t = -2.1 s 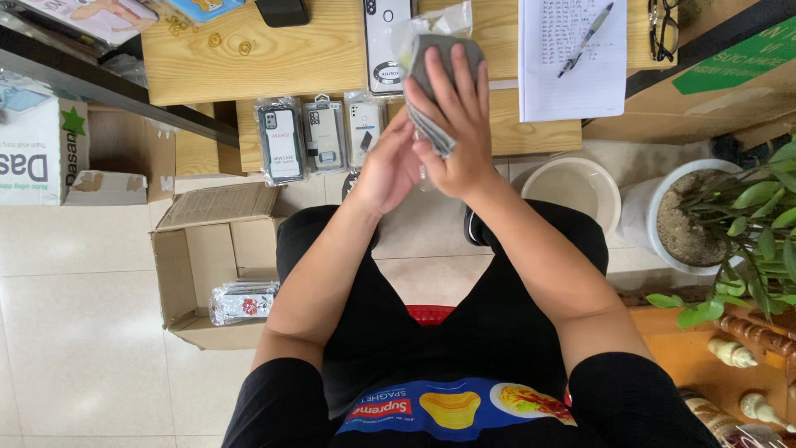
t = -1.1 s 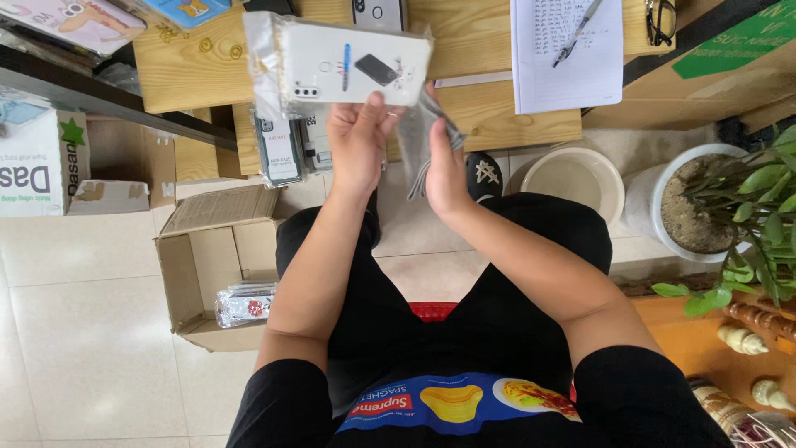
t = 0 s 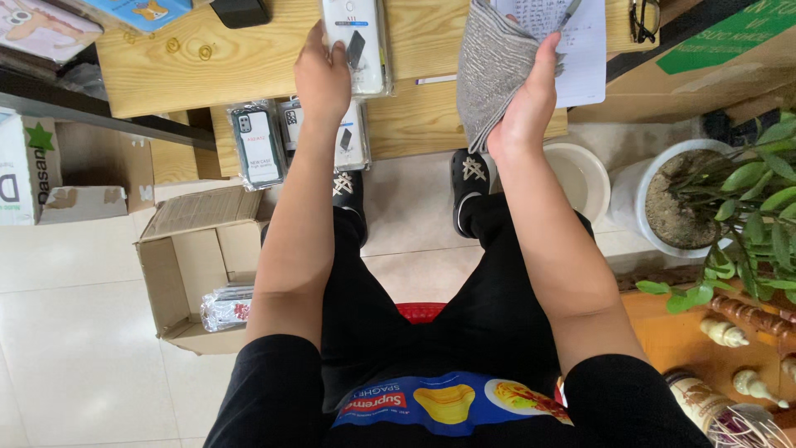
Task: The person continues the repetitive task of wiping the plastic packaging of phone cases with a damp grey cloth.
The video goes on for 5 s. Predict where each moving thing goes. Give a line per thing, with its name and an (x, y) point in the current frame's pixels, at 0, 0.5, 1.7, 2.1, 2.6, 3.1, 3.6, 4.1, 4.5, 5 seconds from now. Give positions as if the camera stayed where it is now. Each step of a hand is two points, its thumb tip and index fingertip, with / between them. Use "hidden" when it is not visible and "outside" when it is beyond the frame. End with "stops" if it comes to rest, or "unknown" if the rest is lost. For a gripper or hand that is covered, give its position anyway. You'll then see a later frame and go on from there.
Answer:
grey cloth: (495, 72) (410, 121) (469, 128) (447, 119) (455, 75) (489, 66) (419, 78) (394, 156) (442, 94) (363, 160)
clear phone case in plastic bag: (350, 134) (350, 134) (350, 134) (288, 86) (340, 90) (416, 92) (400, 97) (288, 76) (422, 132) (290, 84)
left hand: (337, 47)/(326, 20) (390, 95)/(396, 83) (343, 136)/(333, 146) (326, 125)/(286, 92) (375, 126)/(338, 101) (420, 113)/(416, 103) (397, 147)/(417, 93) (282, 102)/(276, 54) (430, 159)/(437, 115) (285, 110)/(286, 70)
right hand: (557, 44)/(526, 24) (436, 74)/(406, 71) (496, 120)/(485, 109) (482, 110)/(467, 100) (484, 51)/(497, 38) (486, 45)/(501, 40) (396, 137)/(406, 60) (410, 158)/(381, 129) (430, 160)/(429, 71) (357, 219)/(328, 177)

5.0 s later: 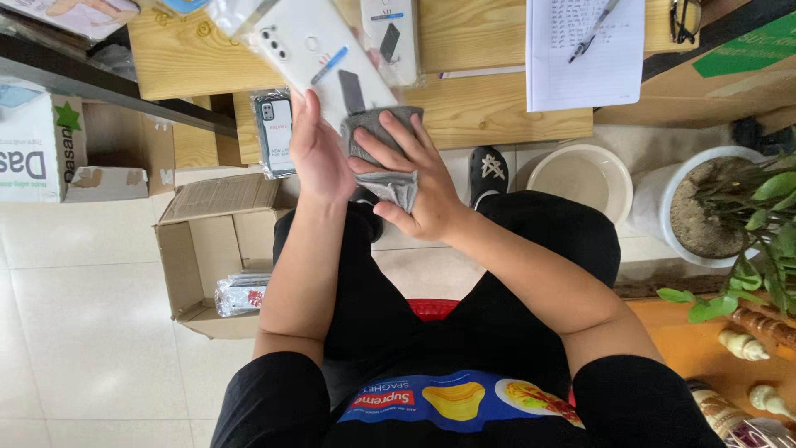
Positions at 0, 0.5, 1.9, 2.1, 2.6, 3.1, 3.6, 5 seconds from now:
grey cloth: (386, 152) (489, 110) (453, 133) (457, 132) (507, 92) (445, 124) (511, 84) (433, 123)
clear phone case in plastic bag: (323, 68) (389, 95) (350, 72) (375, 85) (378, 82) (397, 85) (429, 104) (431, 65)
left hand: (310, 97)/(313, 57) (440, 134)/(439, 114) (382, 103)/(387, 106) (405, 128)/(407, 127) (391, 136)/(399, 103) (426, 139)/(425, 118) (445, 153)/(430, 106) (398, 107)/(456, 105)
right hand: (377, 211)/(349, 168) (505, 98)/(484, 75) (448, 152)/(448, 117) (448, 156)/(458, 105) (518, 104)/(508, 85) (425, 147)/(438, 90) (538, 89)/(550, 61) (406, 168)/(410, 105)

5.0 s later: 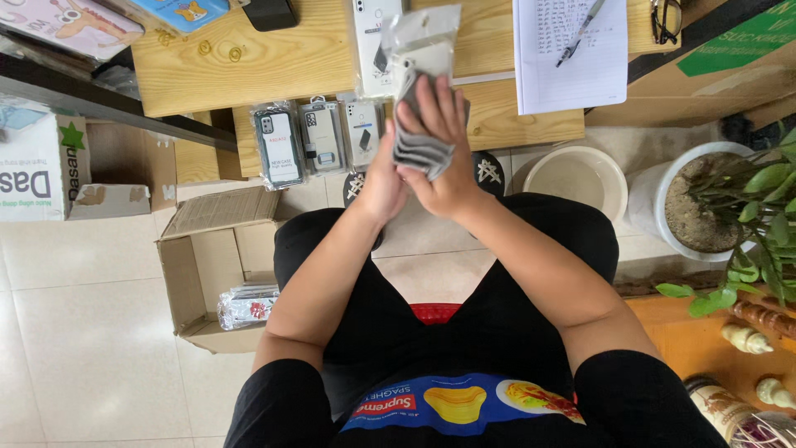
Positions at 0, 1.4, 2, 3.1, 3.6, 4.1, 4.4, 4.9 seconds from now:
grey cloth: (425, 124) (486, 91) (403, 169) (409, 170) (459, 118) (500, 76) (444, 97) (387, 161)
clear phone case in plastic bag: (420, 68) (450, 149) (382, 83) (391, 87) (444, 142) (439, 132) (429, 139) (348, 90)
left hand: (391, 110)/(446, 106) (452, 177)/(462, 132) (382, 107)/(371, 79) (390, 123)/(379, 79) (447, 165)/(455, 116) (434, 159)/(443, 125) (404, 130)/(450, 118) (310, 91)/(370, 75)
right hand: (402, 168)/(403, 108) (504, 102)/(480, 48) (391, 199)/(388, 145) (398, 205)/(391, 152) (465, 152)/(451, 95) (509, 74)/(490, 73) (408, 139)/(414, 82) (369, 214)/(348, 176)

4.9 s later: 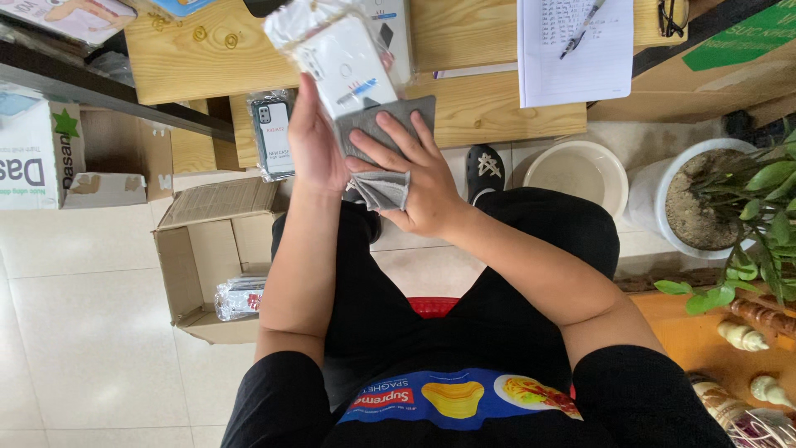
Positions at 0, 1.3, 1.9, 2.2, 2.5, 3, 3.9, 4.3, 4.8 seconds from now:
grey cloth: (386, 152) (415, 144) (428, 137) (458, 98) (491, 79) (426, 125) (402, 142) (477, 81) (470, 86)
clear phone case in plastic bag: (346, 77) (319, 75) (327, 73) (368, 82) (402, 91) (375, 77) (386, 60) (452, 145) (402, 132)
left hand: (307, 78)/(369, 61) (366, 96)/(364, 83) (378, 95)/(380, 78) (419, 118)/(423, 100) (418, 140)/(422, 114) (383, 141)/(390, 108) (352, 94)/(409, 87) (449, 163)/(465, 121) (406, 120)/(416, 88)
right hand: (366, 206)/(346, 167) (408, 155)/(414, 117) (431, 149)/(441, 112) (466, 107)/(466, 67) (523, 74)/(518, 70) (413, 146)/(415, 96) (370, 190)/(362, 138) (481, 91)/(471, 41) (466, 105)/(446, 70)

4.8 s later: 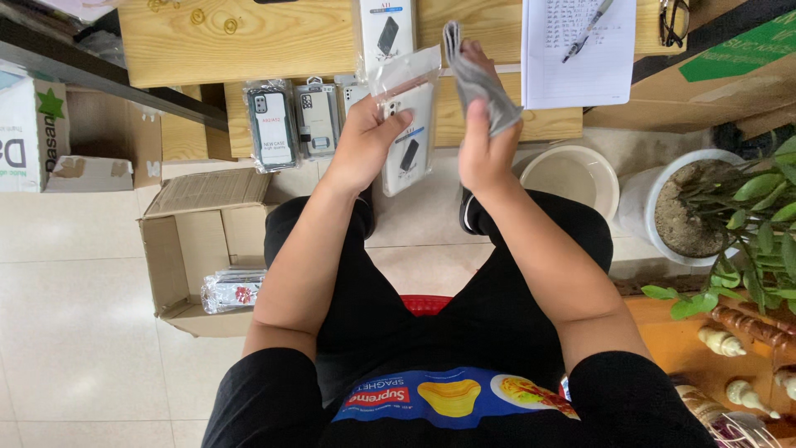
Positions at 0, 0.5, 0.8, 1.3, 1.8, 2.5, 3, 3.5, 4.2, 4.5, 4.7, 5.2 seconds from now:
grey cloth: (480, 85) (430, 125) (438, 119) (477, 94) (431, 132) (465, 102) (426, 124) (467, 93) (419, 129) (454, 105) (467, 108) (435, 125)
clear phone case in plastic bag: (407, 128) (402, 156) (413, 139) (416, 148) (416, 175) (407, 157) (413, 165) (427, 154) (414, 182) (408, 166) (405, 151) (371, 106)
left hand: (412, 116)/(423, 85) (419, 152)/(437, 160) (419, 160)/(414, 164) (429, 149)/(430, 92) (424, 156)/(424, 160) (413, 152)/(419, 91) (421, 143)/(438, 115) (433, 160)/(447, 97) (434, 153)/(434, 94) (413, 158)/(413, 86) (402, 139)/(398, 70) (339, 75)/(341, 63)
right hand: (476, 104)/(457, 68) (401, 154)/(389, 108) (434, 121)/(418, 95) (465, 120)/(457, 76) (415, 158)/(396, 133) (462, 116)/(444, 91) (431, 149)/(418, 96) (476, 84)/(470, 76) (422, 158)/(389, 118) (453, 110)/(440, 74) (464, 91)/(454, 77) (442, 140)/(415, 110)

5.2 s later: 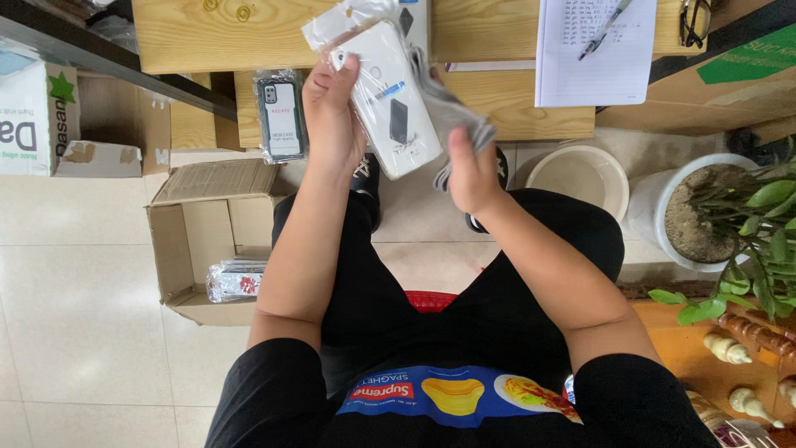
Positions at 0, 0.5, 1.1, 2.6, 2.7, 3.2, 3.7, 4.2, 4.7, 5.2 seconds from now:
grey cloth: (450, 118) (477, 75) (420, 149) (474, 106) (474, 105) (397, 157) (464, 75) (507, 77) (458, 86) (453, 120)
clear phone case in plastic bag: (386, 97) (436, 141) (389, 71) (388, 79) (391, 76) (390, 63) (446, 130) (424, 81) (425, 96) (403, 67)
left hand: (355, 64)/(357, 52) (430, 110)/(445, 102) (338, 63)/(404, 45) (362, 67)/(382, 56) (348, 59)/(380, 41) (348, 62)/(410, 49) (439, 119)/(475, 112) (415, 112)/(425, 73) (420, 117)/(432, 65) (372, 70)/(387, 38)
right hand: (457, 133)/(430, 102) (474, 95)/(464, 63) (401, 211)/(384, 155) (507, 92)/(484, 55) (503, 101)/(488, 56) (380, 201)/(364, 150) (452, 98)/(458, 45) (509, 75)/(508, 47) (437, 113)/(455, 66) (426, 176)/(426, 111)

